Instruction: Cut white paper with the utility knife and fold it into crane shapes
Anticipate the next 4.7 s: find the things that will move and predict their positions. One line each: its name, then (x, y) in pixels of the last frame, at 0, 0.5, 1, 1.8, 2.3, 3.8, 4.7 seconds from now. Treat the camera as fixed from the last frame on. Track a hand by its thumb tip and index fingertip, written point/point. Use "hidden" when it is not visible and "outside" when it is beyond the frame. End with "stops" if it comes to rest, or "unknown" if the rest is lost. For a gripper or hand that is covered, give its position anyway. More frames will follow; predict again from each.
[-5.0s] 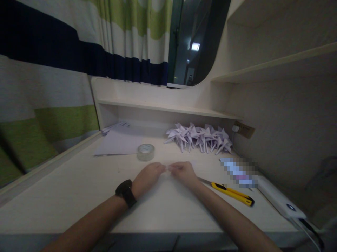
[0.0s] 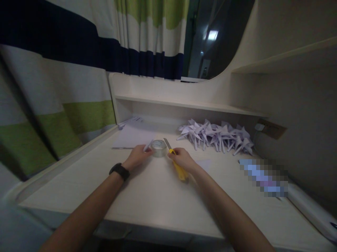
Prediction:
yellow utility knife: (175, 162) (173, 165) (171, 170) (164, 154) (163, 156) (167, 179) (163, 183)
right hand: (169, 154)/(169, 156) (165, 158)/(165, 159) (165, 164)/(166, 164) (156, 151)/(159, 145) (157, 153)/(158, 145) (155, 168)/(155, 164) (151, 179)/(152, 176)

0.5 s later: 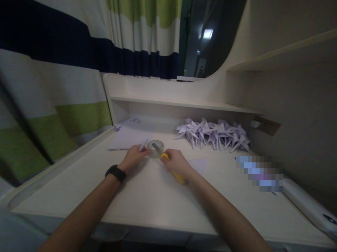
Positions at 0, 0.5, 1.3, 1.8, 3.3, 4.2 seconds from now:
yellow utility knife: (170, 165) (169, 169) (161, 154) (160, 156) (164, 179) (160, 183)
left hand: (150, 151)/(147, 155) (149, 151)/(146, 155) (147, 150)/(147, 154) (149, 150)/(149, 153) (144, 148)/(142, 151) (139, 149)/(139, 150)
right hand: (162, 158)/(163, 159) (163, 164)/(164, 164) (154, 151)/(156, 145) (154, 153)/(155, 145) (152, 168)/(152, 164) (149, 180)/(150, 176)

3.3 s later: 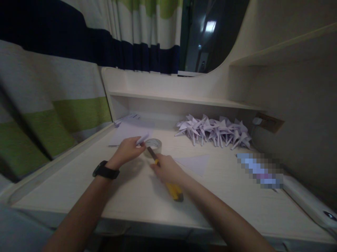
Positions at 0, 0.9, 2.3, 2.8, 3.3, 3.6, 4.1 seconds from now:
small rolled white paper tube: (141, 141) (138, 139) (152, 137) (149, 136) (159, 144) (167, 145) (168, 152)
yellow utility knife: (165, 176) (161, 179) (166, 181) (226, 162) (223, 164) (227, 166) (227, 166)
left hand: (144, 145)/(143, 147) (139, 146)/(139, 147) (167, 144)/(163, 145) (164, 140)/(160, 143) (174, 151)/(172, 151) (181, 154)/(178, 154) (178, 157)/(176, 159)
right hand: (153, 165)/(153, 161) (149, 176)/(151, 172) (166, 186)/(167, 177) (224, 165)/(225, 161) (217, 162)/(218, 159) (184, 159)/(180, 150) (182, 160)/(179, 154)

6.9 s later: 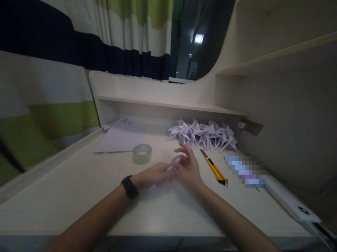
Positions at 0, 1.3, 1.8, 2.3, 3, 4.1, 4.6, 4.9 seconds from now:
left hand: (177, 171)/(174, 180) (169, 162)/(167, 166) (169, 162)/(168, 167) (169, 162)/(168, 168) (169, 164)/(168, 167) (168, 163)/(165, 171) (168, 161)/(168, 163) (167, 162)/(168, 163)
right hand: (173, 163)/(180, 144) (176, 162)/(178, 147) (176, 161)/(177, 149) (176, 162)/(176, 149) (173, 164)/(175, 151) (174, 164)/(176, 150) (177, 160)/(180, 149) (178, 160)/(184, 145)

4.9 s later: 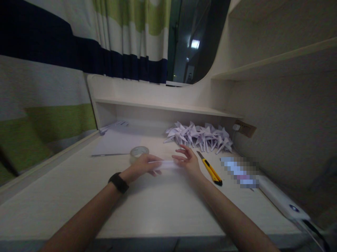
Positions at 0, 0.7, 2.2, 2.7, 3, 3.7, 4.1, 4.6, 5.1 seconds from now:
right hand: (175, 162)/(181, 147) (174, 162)/(177, 150) (173, 163)/(175, 153) (175, 159)/(177, 153) (175, 160)/(177, 153) (177, 158)/(178, 153) (176, 161)/(178, 153) (174, 163)/(176, 155) (173, 163)/(175, 155)

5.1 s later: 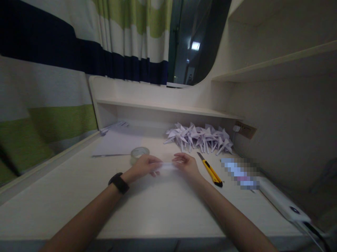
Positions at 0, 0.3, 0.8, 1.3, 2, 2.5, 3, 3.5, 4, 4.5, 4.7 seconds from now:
left hand: (164, 165)/(164, 167) (164, 164)/(165, 165) (164, 167)/(164, 166) (165, 163)/(161, 174) (161, 165)/(165, 162) (162, 166)/(164, 163) (165, 166)/(165, 165) (164, 169)/(163, 170) (165, 168)/(164, 171) (163, 167)/(165, 167) (163, 166)/(165, 165)

